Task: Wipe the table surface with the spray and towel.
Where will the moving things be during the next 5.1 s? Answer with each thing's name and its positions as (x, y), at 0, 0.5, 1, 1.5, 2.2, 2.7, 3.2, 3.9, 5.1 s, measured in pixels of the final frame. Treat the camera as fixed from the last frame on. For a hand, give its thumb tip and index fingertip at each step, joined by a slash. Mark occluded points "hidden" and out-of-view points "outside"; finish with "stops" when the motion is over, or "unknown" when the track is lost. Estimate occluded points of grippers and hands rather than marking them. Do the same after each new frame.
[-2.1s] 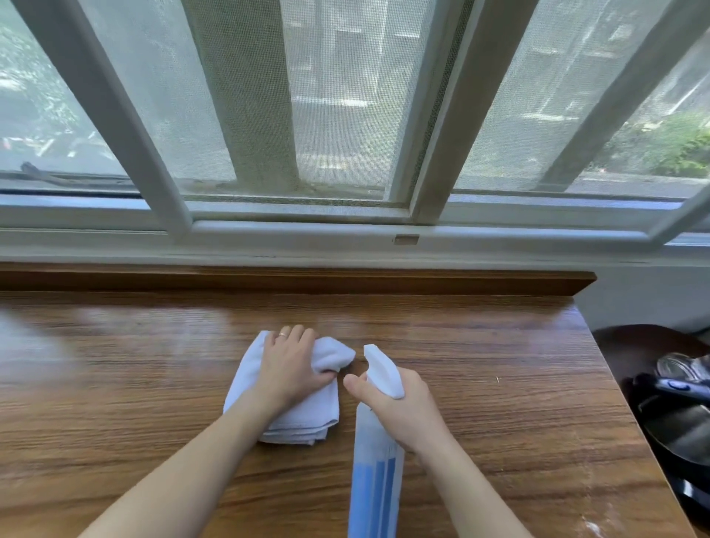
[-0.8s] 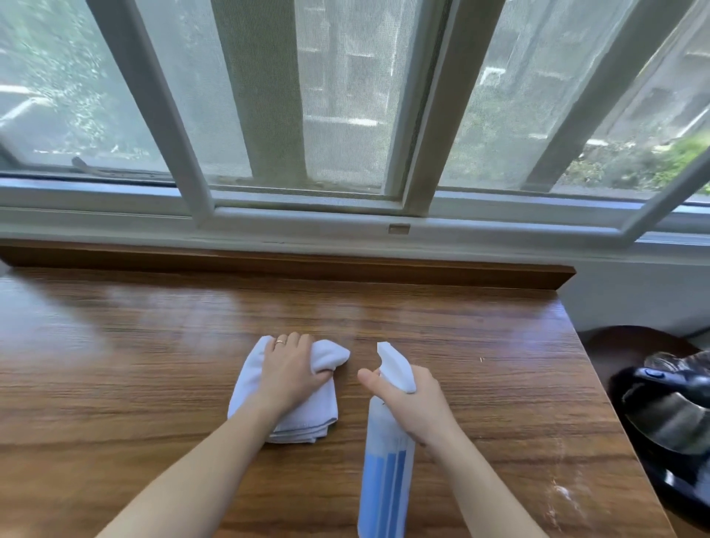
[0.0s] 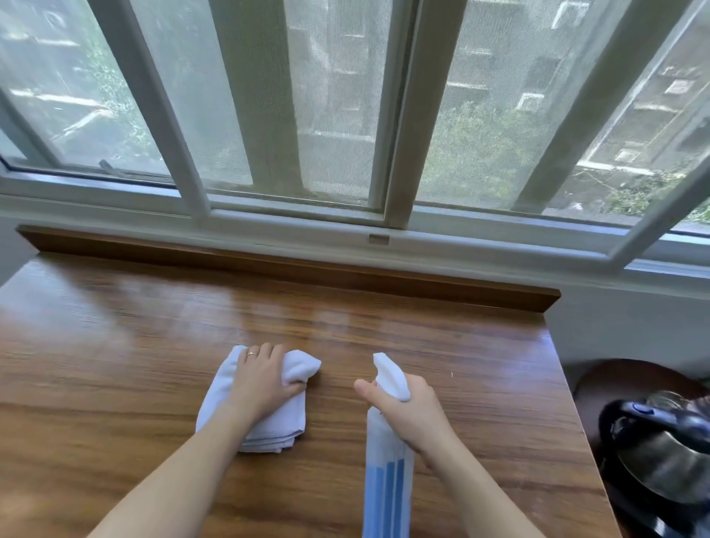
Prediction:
folded white towel: (256, 400) (257, 398) (269, 385) (316, 335) (318, 337) (324, 343) (333, 331) (328, 350) (310, 416)
spray bottle with blue liquid: (388, 456) (372, 424) (375, 418) (383, 384) (386, 384) (387, 384) (390, 381) (389, 383) (392, 420)
left hand: (300, 386)/(276, 373) (301, 381)/(279, 368) (312, 365)/(289, 355) (352, 324)/(331, 308) (349, 334)/(338, 306) (351, 329)/(340, 314) (358, 324)/(348, 306) (356, 339)/(345, 321) (345, 406)/(336, 376)
right hand: (356, 380)/(377, 400) (359, 354)/(380, 378) (360, 352)/(380, 378) (368, 330)/(382, 353) (370, 327)/(381, 346) (370, 331)/(381, 352) (374, 329)/(383, 342) (378, 327)/(387, 347) (373, 351)/(387, 376)

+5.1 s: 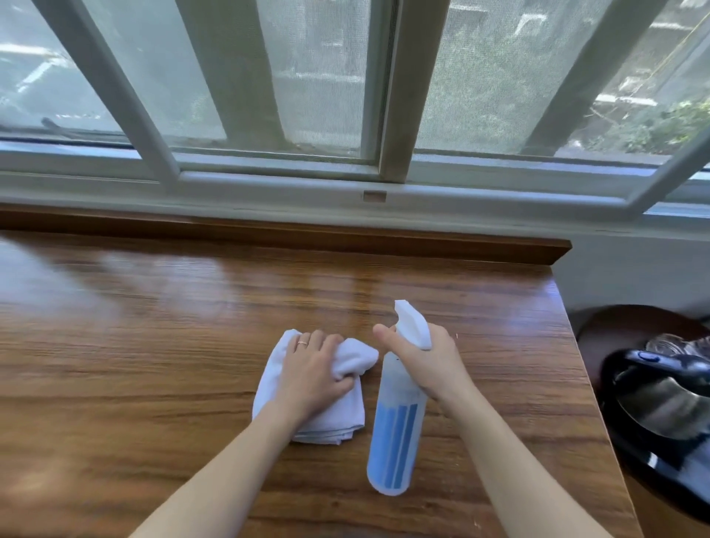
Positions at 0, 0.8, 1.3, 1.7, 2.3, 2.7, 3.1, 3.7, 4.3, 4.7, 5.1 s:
folded white towel: (313, 388) (320, 327) (303, 407) (305, 389) (307, 376) (301, 437) (303, 400) (287, 474) (289, 467) (300, 435) (300, 503)
spray bottle with blue liquid: (399, 397) (411, 414) (403, 415) (400, 415) (401, 432) (409, 449) (417, 484) outside outside outside outside
left hand: (348, 377)/(336, 346) (350, 313)/(333, 292) (340, 396)/(327, 364) (343, 375)/(328, 351) (341, 368)/(325, 343) (341, 419)/(324, 389) (340, 385)/(320, 364) (328, 461)/(313, 425) (329, 452)/(312, 422) (337, 418)/(318, 391) (344, 486)/(329, 449)
right hand: (375, 325)/(392, 350) (387, 340)/(402, 363) (379, 340)/(393, 363) (376, 339)/(389, 361) (377, 352)/(390, 374) (377, 369)/(397, 395) (379, 397)/(406, 421) (367, 467)/(381, 480) (387, 492)/(402, 506) (419, 491)/(431, 503) (432, 498)/(445, 517)

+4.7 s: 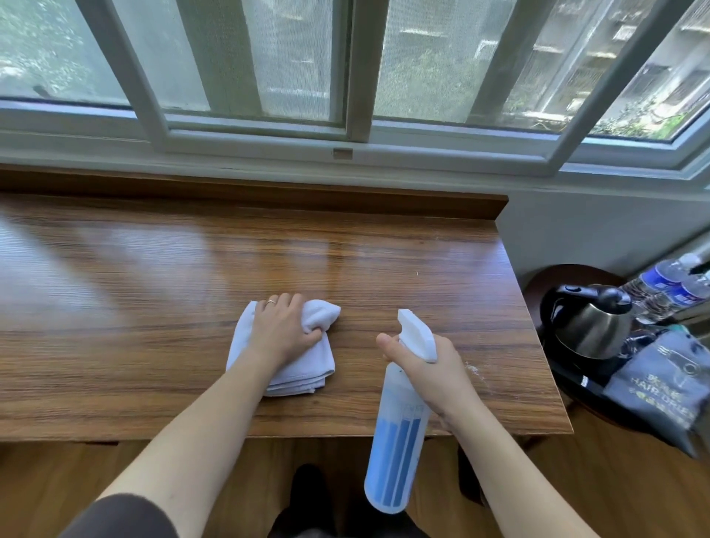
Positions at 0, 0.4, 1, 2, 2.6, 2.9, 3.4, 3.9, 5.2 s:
folded white towel: (283, 348) (284, 399) (288, 380) (314, 372) (332, 305) (335, 305) (335, 345) (336, 318) (342, 293)
spray bottle with blue liquid: (402, 413) (414, 420) (410, 432) (418, 407) (433, 362) (445, 352) (462, 344) (437, 308) (435, 273)
left hand: (315, 330)/(298, 316) (322, 382)/(309, 358) (326, 361)/(308, 341) (352, 352)/(334, 335) (364, 290)/(346, 277) (366, 291)/(346, 277) (374, 338)/(350, 315) (371, 306)/(351, 291) (379, 282)/(361, 268)
right hand: (379, 335)/(390, 354) (390, 343)/(401, 365) (379, 355)/(408, 381) (392, 336)/(418, 360) (408, 301)/(421, 321) (418, 292)/(433, 313) (428, 286)/(445, 304) (412, 257)/(428, 271) (415, 225)/(424, 242)

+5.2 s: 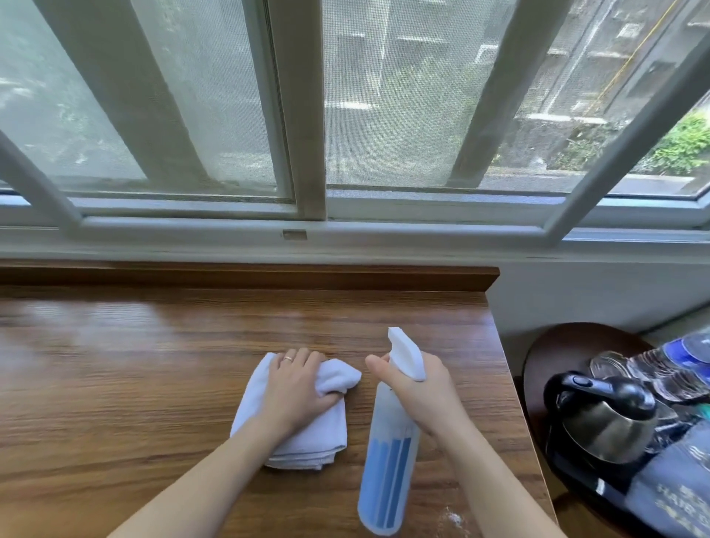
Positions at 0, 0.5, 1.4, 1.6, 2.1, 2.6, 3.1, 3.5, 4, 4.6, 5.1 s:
folded white towel: (293, 412) (311, 338) (308, 371) (311, 347) (313, 340) (304, 437) (312, 391) (322, 340) (323, 381) (323, 384) (331, 375)
spray bottle with blue liquid: (393, 432) (402, 422) (409, 415) (411, 410) (416, 415) (419, 455) (416, 469) (433, 468) (474, 455) (479, 454) (476, 441)
left hand: (339, 394)/(319, 371) (347, 316)/(326, 298) (350, 358)/(332, 337) (350, 332)/(333, 310) (352, 325)/(333, 302) (351, 424)/(333, 392) (353, 375)/(333, 357) (359, 319)/(340, 300) (366, 366)/(344, 348) (364, 367)/(344, 351) (372, 356)/(351, 342)
right hand: (368, 357)/(381, 378) (377, 351)/(390, 372) (382, 362)/(399, 360) (387, 352)/(403, 354) (391, 349)/(408, 359) (390, 389)/(408, 390) (389, 397)/(407, 401) (410, 394)/(424, 403) (437, 381)/(463, 399) (443, 376)/(485, 400) (444, 367)/(465, 390)

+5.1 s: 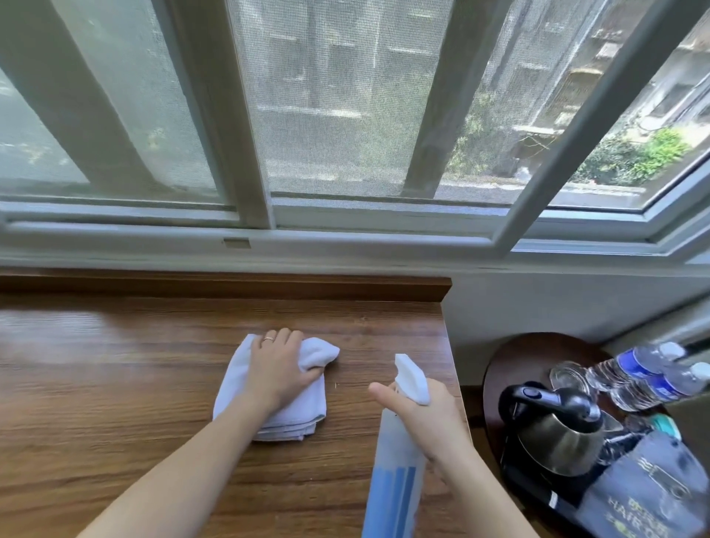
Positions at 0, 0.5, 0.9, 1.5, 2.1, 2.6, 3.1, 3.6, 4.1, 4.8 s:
folded white towel: (273, 388) (303, 340) (309, 371) (330, 341) (324, 366) (329, 361) (338, 343) (315, 409) (308, 392) (299, 376)
spray bottle with blue liquid: (397, 460) (405, 425) (405, 428) (407, 421) (408, 428) (407, 421) (416, 416) (408, 442) (408, 483) (393, 529)
left hand: (317, 368)/(298, 354) (344, 317)/(323, 299) (348, 355)/(331, 340) (369, 325)/(348, 309) (366, 358)/(345, 338) (366, 353)/(350, 332) (376, 327)/(358, 308) (360, 399)/(346, 378) (347, 374)/(328, 360) (342, 362)/(324, 335)
right hand: (372, 382)/(392, 406) (379, 357)/(397, 378) (380, 361)/(398, 382) (382, 356)/(396, 375) (384, 361)/(399, 379) (380, 361)/(394, 375) (388, 355)/(404, 371) (381, 374)/(395, 388) (376, 406)/(395, 423) (361, 438)/(382, 454)

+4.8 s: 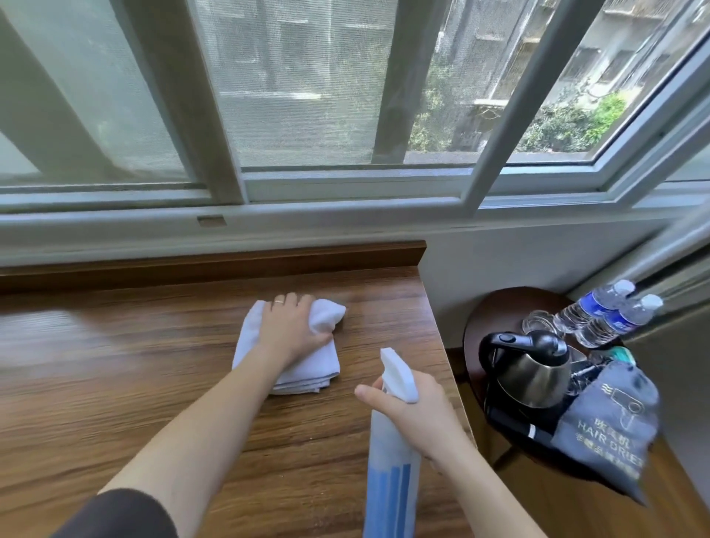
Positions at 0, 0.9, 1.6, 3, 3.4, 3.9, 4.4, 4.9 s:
folded white towel: (288, 347) (276, 409) (276, 405) (280, 425) (273, 498) (281, 491) (276, 520) outside
spray bottle with blue liquid: (393, 459) outside outside outside outside outside outside outside
left hand: (329, 329)/(308, 306) (313, 404)/(283, 349) (314, 406)/(285, 353) (320, 432)/(282, 376) (319, 491)/(286, 453) (319, 470)/(298, 446) (318, 503)/(294, 473) (321, 523)/(297, 495)
right hand: (355, 386)/(376, 399) (353, 511)/(379, 524) outside outside outside outside outside outside

